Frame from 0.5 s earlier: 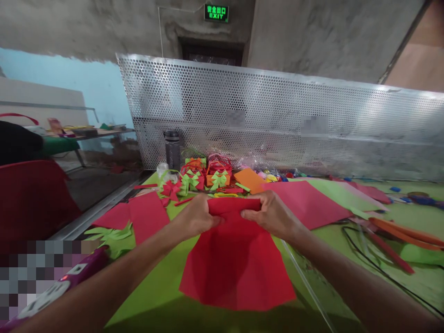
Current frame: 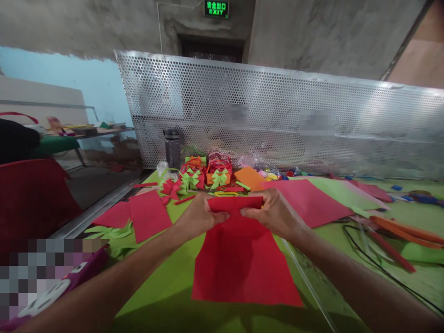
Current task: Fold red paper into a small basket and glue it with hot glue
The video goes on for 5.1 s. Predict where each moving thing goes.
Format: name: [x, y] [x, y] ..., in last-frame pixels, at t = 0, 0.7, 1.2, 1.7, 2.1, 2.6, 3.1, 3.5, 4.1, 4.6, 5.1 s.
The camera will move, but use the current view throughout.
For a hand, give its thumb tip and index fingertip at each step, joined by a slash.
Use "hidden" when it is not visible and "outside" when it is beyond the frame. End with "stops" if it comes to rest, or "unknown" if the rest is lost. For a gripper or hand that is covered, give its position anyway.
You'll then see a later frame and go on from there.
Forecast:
creased red paper sheet: [241, 253] [242, 254] [250, 253] [249, 260] [255, 271] [257, 264] [261, 265] [245, 258] [243, 257] [249, 260] [251, 259]
left hand: [229, 216]/[232, 217] [232, 214]/[239, 209] [231, 215]/[236, 208] [230, 221]/[240, 215] [235, 224]/[244, 231] [236, 227]/[248, 225] [234, 230]/[239, 219] [213, 225]/[235, 225] [220, 226]/[234, 229] [208, 224]/[229, 218] [211, 227]/[231, 214]

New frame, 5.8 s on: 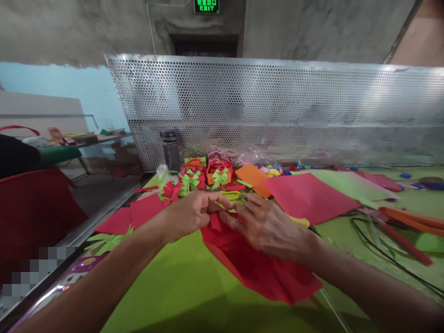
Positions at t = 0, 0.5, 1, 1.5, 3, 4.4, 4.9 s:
creased red paper sheet: [255, 260] [248, 256] [237, 247] [241, 245] [243, 244] [247, 261] [246, 263]
left hand: [211, 229]/[233, 210] [212, 225]/[231, 202] [222, 214]/[229, 197] [219, 217]/[242, 191] [216, 211]/[236, 212] [214, 219]/[227, 222] [219, 220]/[235, 221]
right hand: [238, 225]/[223, 215] [239, 229]/[231, 220] [237, 231]/[224, 214] [239, 213]/[239, 209] [244, 208]/[246, 215] [237, 216]/[237, 224] [240, 214]/[242, 226]

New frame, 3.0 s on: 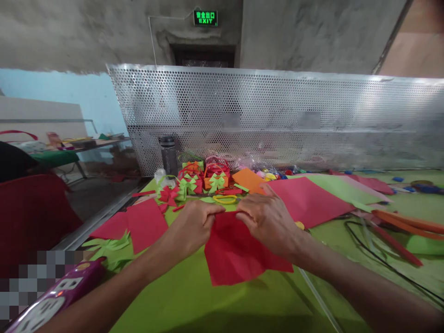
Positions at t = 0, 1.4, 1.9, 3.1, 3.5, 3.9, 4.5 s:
creased red paper sheet: [237, 248] [240, 265] [240, 267] [238, 266] [238, 267] [242, 269] [248, 264]
left hand: [212, 215]/[231, 215] [209, 222]/[221, 225] [214, 224]/[230, 225] [219, 230]/[224, 239] [220, 228]/[225, 236] [221, 226]/[225, 236] [226, 220]/[224, 229]
right hand: [239, 212]/[241, 219] [231, 219]/[232, 227] [234, 218]/[237, 230] [235, 230]/[230, 239] [234, 227]/[233, 235] [236, 225]/[236, 232] [239, 216]/[247, 226]

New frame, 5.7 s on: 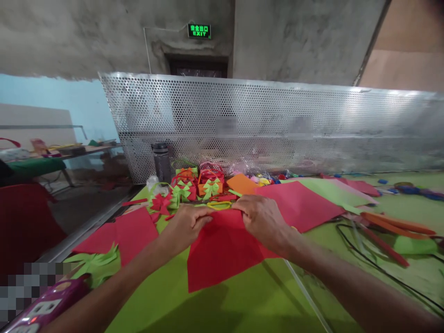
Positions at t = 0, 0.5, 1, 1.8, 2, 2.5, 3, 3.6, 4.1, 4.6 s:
creased red paper sheet: [225, 246] [226, 257] [230, 260] [232, 258] [228, 259] [226, 262] [224, 265] [219, 251] [220, 261] [228, 260]
left hand: [212, 216]/[220, 219] [225, 223]/[230, 222] [235, 244]/[230, 216] [236, 250]/[230, 216] [226, 231]/[230, 220] [223, 230]/[228, 234] [211, 228]/[221, 230] [218, 224]/[217, 229] [217, 224]/[220, 228] [220, 221]/[224, 223]
right hand: [249, 211]/[235, 215] [243, 218]/[228, 219] [245, 220]/[236, 225] [245, 218]/[238, 222] [243, 219]/[238, 225] [245, 228]/[235, 231] [241, 226]/[228, 222] [234, 228]/[228, 220] [235, 221]/[235, 229] [236, 217]/[239, 226]

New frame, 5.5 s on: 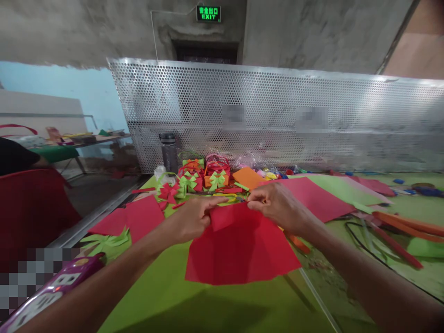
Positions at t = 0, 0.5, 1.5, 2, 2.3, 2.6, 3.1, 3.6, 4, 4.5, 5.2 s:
creased red paper sheet: [239, 244] [240, 247] [238, 254] [237, 262] [233, 264] [232, 269] [232, 263] [232, 262] [233, 263] [234, 260] [229, 257]
left hand: [206, 218]/[230, 199] [210, 213]/[226, 212] [205, 214]/[212, 213] [203, 219]/[216, 222] [216, 213]/[224, 210] [219, 222]/[223, 225] [216, 223]/[217, 234] [212, 228]/[224, 230] [220, 230]/[220, 242] [217, 233]/[220, 238] [213, 223]/[216, 230]
right hand: [252, 203]/[252, 210] [255, 209]/[258, 217] [243, 215]/[226, 216] [245, 221]/[237, 230] unknown

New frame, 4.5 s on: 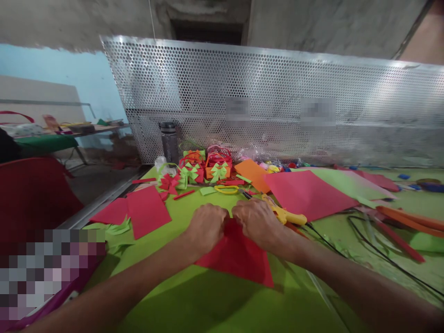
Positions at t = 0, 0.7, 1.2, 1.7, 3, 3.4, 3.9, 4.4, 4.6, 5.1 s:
creased red paper sheet: [235, 251] [230, 248] [228, 247] [221, 254] [225, 250] [226, 250] [233, 252] [238, 239] [241, 238] [240, 244]
left hand: [218, 224]/[222, 229] [215, 214]/[218, 221] [210, 214]/[214, 220] [216, 219]/[214, 227] [210, 214]/[212, 221] [207, 217]/[213, 221] [219, 216]/[223, 221] [219, 213]/[229, 197] [214, 204]/[229, 203] [216, 206]/[228, 213]
right hand: [247, 219]/[240, 224] [243, 211]/[241, 221] [245, 207]/[244, 216] [243, 214]/[248, 222] [247, 209]/[249, 218] [251, 210]/[248, 218] [244, 213]/[245, 223] [243, 201]/[247, 213] [244, 201]/[247, 212] [233, 204]/[243, 218]

